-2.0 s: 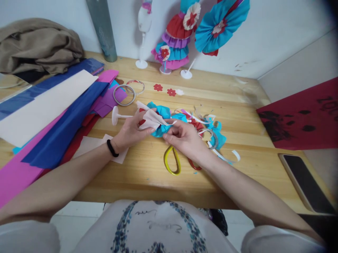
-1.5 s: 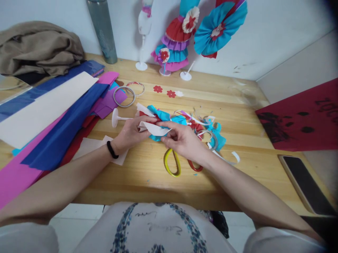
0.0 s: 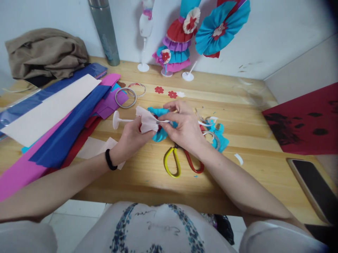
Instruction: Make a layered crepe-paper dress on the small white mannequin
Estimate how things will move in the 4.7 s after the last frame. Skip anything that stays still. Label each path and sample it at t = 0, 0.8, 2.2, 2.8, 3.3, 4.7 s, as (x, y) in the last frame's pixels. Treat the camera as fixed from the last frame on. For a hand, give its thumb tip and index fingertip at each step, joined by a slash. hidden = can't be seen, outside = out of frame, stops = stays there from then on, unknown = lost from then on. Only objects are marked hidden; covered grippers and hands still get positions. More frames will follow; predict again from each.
left hand: (158, 131)/(155, 122) (154, 129)/(146, 112) (153, 125)/(146, 113) (150, 118)/(147, 114) (151, 122)/(143, 109) (125, 124)/(128, 114)
right hand: (162, 121)/(156, 124) (156, 120)/(150, 121) (162, 115)/(149, 108) (159, 117)/(151, 119) (160, 118)/(154, 105) (170, 106)/(164, 101)

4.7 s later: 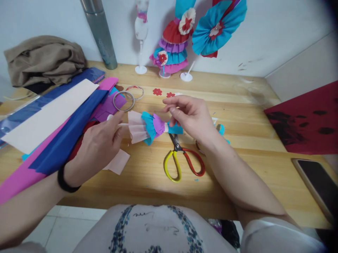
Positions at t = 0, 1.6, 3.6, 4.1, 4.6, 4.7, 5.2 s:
small white mannequin in a teal, purple and pale pink tiered paper dress: (154, 126) (166, 96) (154, 93) (164, 100) (174, 99) (174, 100) (181, 99)
left hand: (123, 129)/(126, 119) (153, 127)/(151, 127) (154, 124)/(148, 123) unknown
right hand: (167, 110)/(161, 105) (163, 110)/(164, 88) (180, 100)/(168, 100) (180, 105)/(175, 79) (178, 98)/(172, 92) (179, 97)/(172, 92) (198, 95)/(178, 75)

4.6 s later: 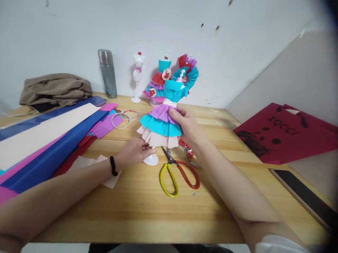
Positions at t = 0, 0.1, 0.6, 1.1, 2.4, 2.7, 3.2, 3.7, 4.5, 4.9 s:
small white mannequin in a teal, purple and pale pink tiered paper dress: (164, 115) (165, 115) (170, 112) (163, 108) (158, 105) (139, 99) (145, 100) (150, 100) (151, 103) (154, 105)
left hand: (154, 150)/(150, 152) (155, 151)/(152, 153) (158, 148)/(153, 155) (154, 142)/(151, 155) (153, 140)/(149, 143) (148, 131)/(144, 138) (148, 133)/(145, 139) (151, 134)/(147, 142) (151, 138)/(147, 141) (152, 139)/(150, 140)
right hand: (167, 109)/(163, 109) (168, 108)/(162, 109) (180, 106)/(166, 98) (179, 102)/(163, 106) (177, 103)/(165, 107) (160, 124)/(165, 119) (159, 125)/(159, 129) (158, 126)/(157, 128) (168, 111)/(169, 106) (172, 114)/(166, 110)

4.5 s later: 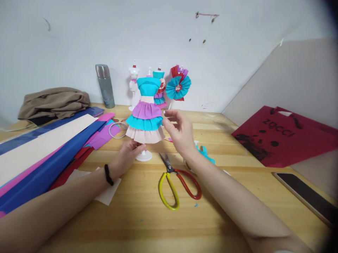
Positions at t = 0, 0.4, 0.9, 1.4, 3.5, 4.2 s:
small white mannequin in a teal, purple and pale pink tiered paper dress: (146, 112) (149, 114) (150, 114) (149, 114) (132, 108) (132, 110)
scissors with one yellow and one red handle: (174, 179) (174, 179) (174, 179) (174, 179) (174, 179) (181, 169)
left hand: (148, 147)/(145, 150) (149, 148)/(148, 148) (150, 149)/(149, 147) (148, 147)/(145, 148) (141, 141)/(140, 145) (145, 140)/(140, 144)
right hand: (163, 120)/(164, 115) (167, 122)/(161, 119) (166, 123)/(161, 122) (166, 129)/(161, 132) unknown

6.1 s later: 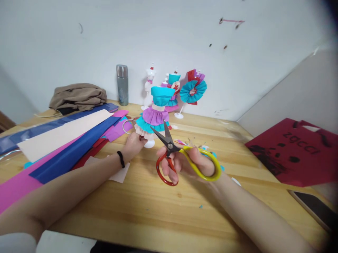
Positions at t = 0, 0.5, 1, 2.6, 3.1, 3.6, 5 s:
scissors with one yellow and one red handle: (177, 155) (176, 149) (173, 158) (158, 175) stops
right hand: (193, 148)/(162, 165) (180, 141)/(163, 146) (176, 153)/(159, 154) (167, 127)/(169, 130) (161, 119)/(165, 124) (162, 123)/(167, 124) (163, 120)/(169, 127)

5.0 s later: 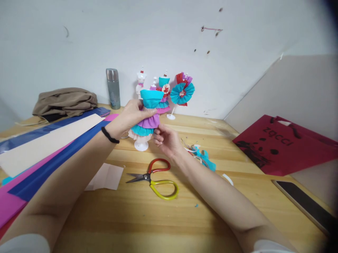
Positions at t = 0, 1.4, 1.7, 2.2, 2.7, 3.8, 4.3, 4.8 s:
small white mannequin in a teal, purple and pale pink tiered paper dress: (148, 120) (144, 122) (143, 121) (146, 129) (141, 124) (139, 121) stops
left hand: (160, 111)/(156, 111) (157, 113)/(150, 115) (150, 112)/(150, 112) (150, 123)/(157, 120) (151, 115)/(152, 111) (151, 110)/(149, 108) stops
right hand: (155, 123)/(161, 129) (156, 127)/(156, 112) (155, 128)/(155, 114) (152, 126)/(150, 119) (150, 132)/(153, 127) (150, 139)/(142, 138) (149, 142)/(141, 137) (146, 145)/(143, 147)

